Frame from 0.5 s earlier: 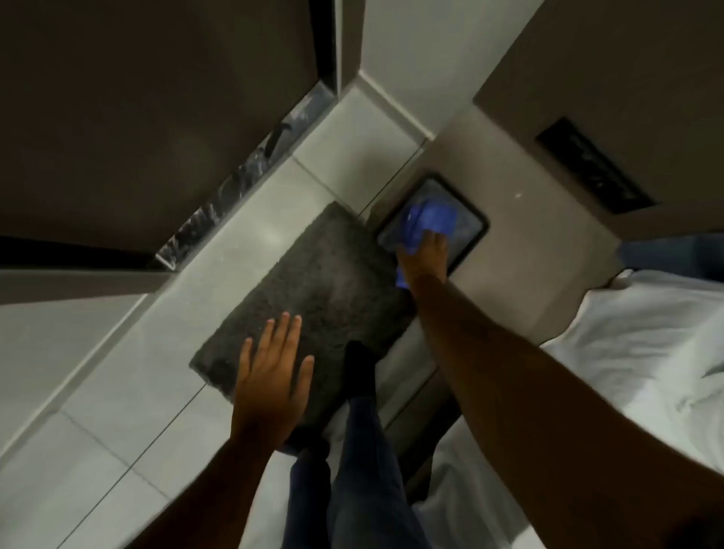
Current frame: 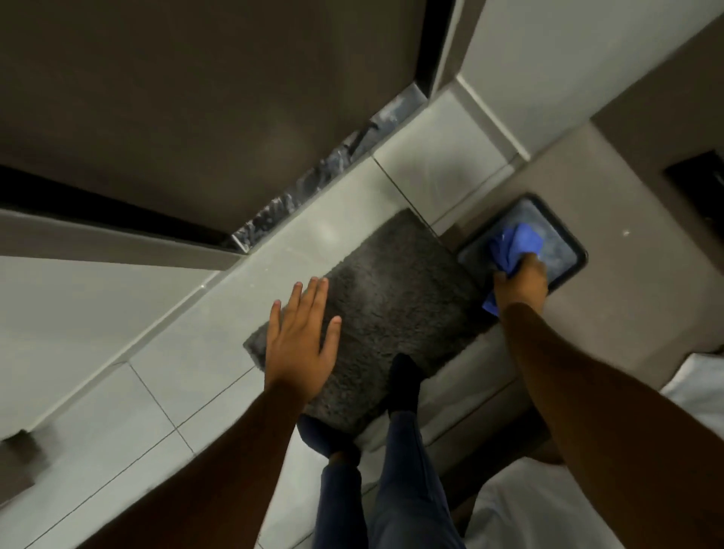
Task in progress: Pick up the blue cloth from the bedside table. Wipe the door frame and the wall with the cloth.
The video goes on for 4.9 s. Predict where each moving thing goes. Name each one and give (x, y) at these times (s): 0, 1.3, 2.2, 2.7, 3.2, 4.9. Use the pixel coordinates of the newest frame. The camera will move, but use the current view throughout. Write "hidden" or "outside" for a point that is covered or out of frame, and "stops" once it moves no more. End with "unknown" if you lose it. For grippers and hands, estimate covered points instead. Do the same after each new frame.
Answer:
blue cloth: (514, 249) hidden hidden hidden hidden (305, 363)

